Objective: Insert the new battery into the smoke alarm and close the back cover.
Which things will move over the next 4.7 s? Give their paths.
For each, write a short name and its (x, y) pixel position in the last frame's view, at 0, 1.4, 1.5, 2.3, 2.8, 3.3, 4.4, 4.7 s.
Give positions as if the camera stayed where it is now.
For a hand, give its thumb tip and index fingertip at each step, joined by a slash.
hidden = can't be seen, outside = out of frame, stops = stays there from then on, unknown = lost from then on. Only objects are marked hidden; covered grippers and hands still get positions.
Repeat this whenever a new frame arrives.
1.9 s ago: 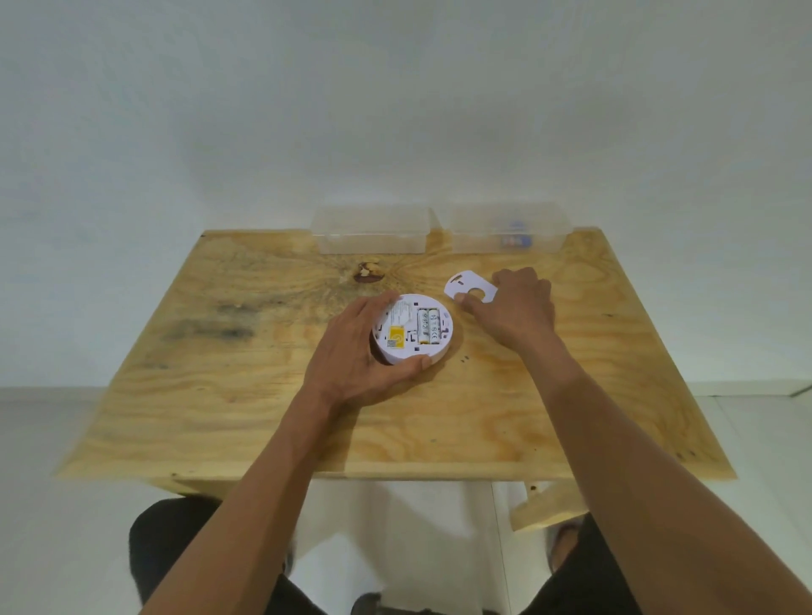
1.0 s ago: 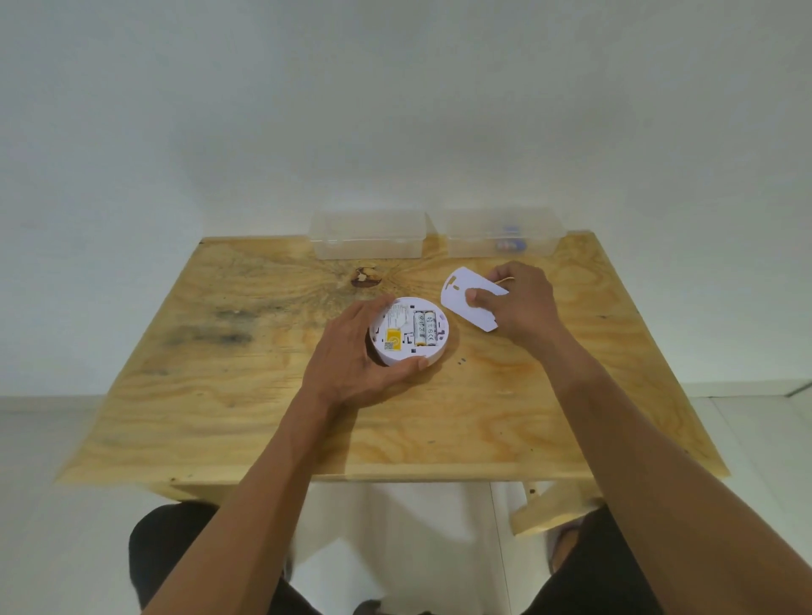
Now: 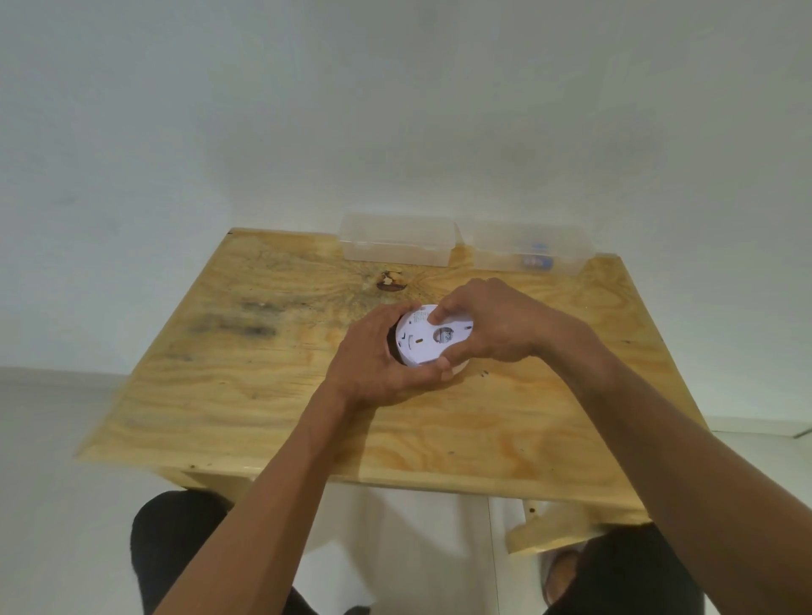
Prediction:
right hand: (436, 359)/(430, 313) (438, 359)/(425, 311) (435, 357)/(422, 310) (434, 352)/(424, 308) (437, 360)/(431, 304) (435, 363)/(434, 306) (433, 354)/(417, 338) (436, 353)/(420, 339)

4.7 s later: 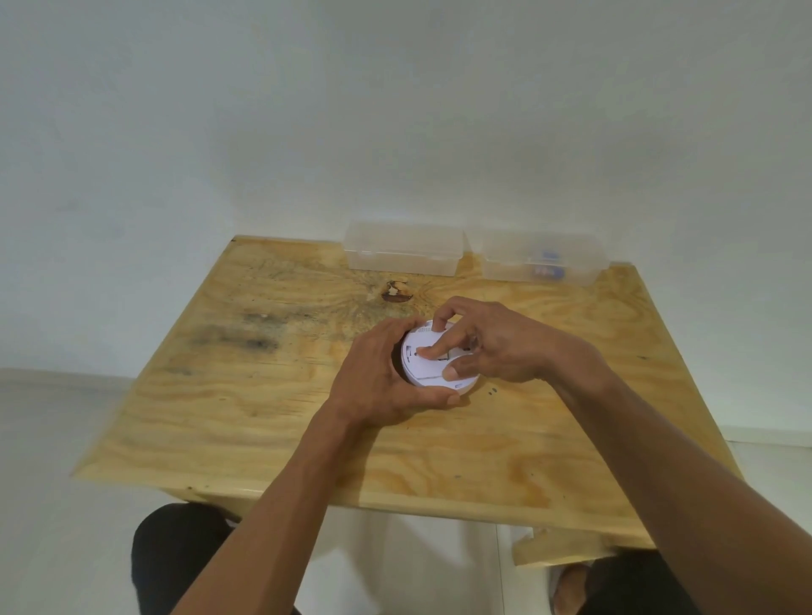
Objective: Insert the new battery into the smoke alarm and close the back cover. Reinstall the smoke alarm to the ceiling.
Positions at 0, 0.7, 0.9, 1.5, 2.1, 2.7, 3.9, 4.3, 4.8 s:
round white smoke alarm: (440, 358) (440, 357) (441, 357) (436, 355) (445, 358) (442, 356) (456, 335) (463, 335) (464, 332)
left hand: (459, 394)/(430, 324) (467, 392)/(432, 324) (466, 394)/(453, 323) (452, 382)/(432, 344) (451, 410)/(429, 331) (443, 388)/(440, 337) (428, 339)/(431, 306) (434, 339)/(437, 305) (437, 338)/(437, 302)
right hand: (442, 371)/(426, 356) (437, 370)/(432, 330) (432, 367)/(437, 321) (428, 362)/(442, 314) (449, 365)/(449, 338) (447, 388)/(447, 333) (489, 343)/(485, 331) (495, 341)/(491, 332) (498, 338)/(491, 329)

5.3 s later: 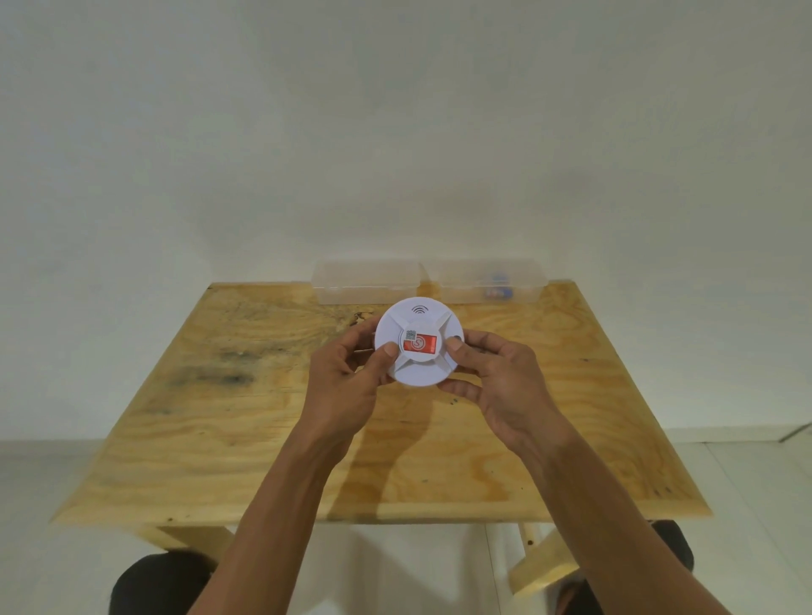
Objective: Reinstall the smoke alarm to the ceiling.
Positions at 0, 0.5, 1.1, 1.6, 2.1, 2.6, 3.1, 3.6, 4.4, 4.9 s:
round white smoke alarm: (420, 341) (419, 341) (415, 335) (417, 336) (414, 337) (415, 336) (413, 330) (404, 303) outside outside
left hand: (395, 347)/(392, 317) (393, 347)/(392, 318) (391, 341)/(390, 312) (391, 342)/(392, 314) (389, 342)/(389, 313) (389, 342)/(388, 313) (388, 336)/(387, 309) (377, 311)/(375, 284) outside outside
right hand: (449, 343)/(444, 338) (447, 342)/(444, 338) (445, 353)/(447, 327) (445, 350)/(446, 328) (443, 351)/(443, 328) (444, 351)/(446, 327) (442, 344)/(442, 322) (430, 318)/(435, 287) outside outside

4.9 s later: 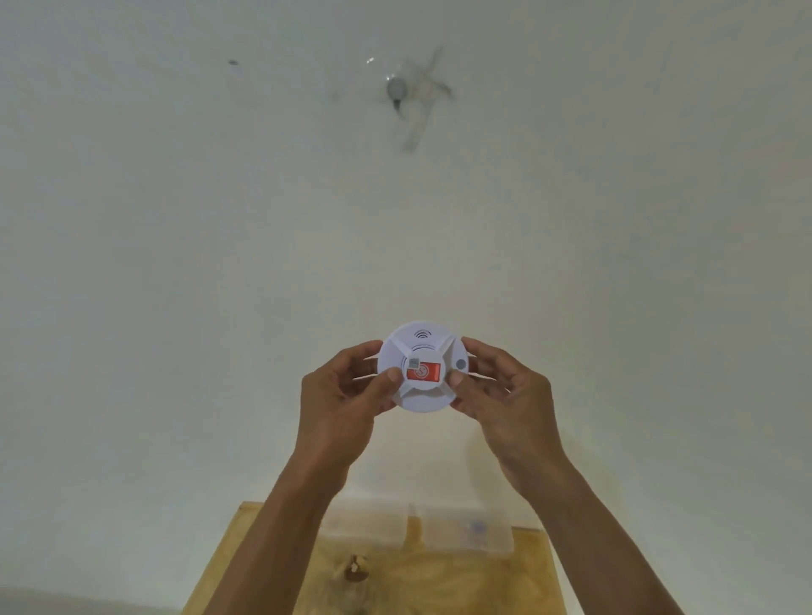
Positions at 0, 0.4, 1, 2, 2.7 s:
round white smoke alarm: (422, 366) (397, 242) (390, 108) (396, 100) (394, 100)
left hand: (397, 372)/(388, 347) (370, 239)/(368, 217) (366, 105)/(356, 76) (370, 97)/(361, 79) (363, 88)/(346, 65)
right hand: (453, 377)/(460, 344) (427, 245)/(434, 218) (421, 110)/(427, 81) (421, 87)/(430, 62) (427, 95)/(440, 74)

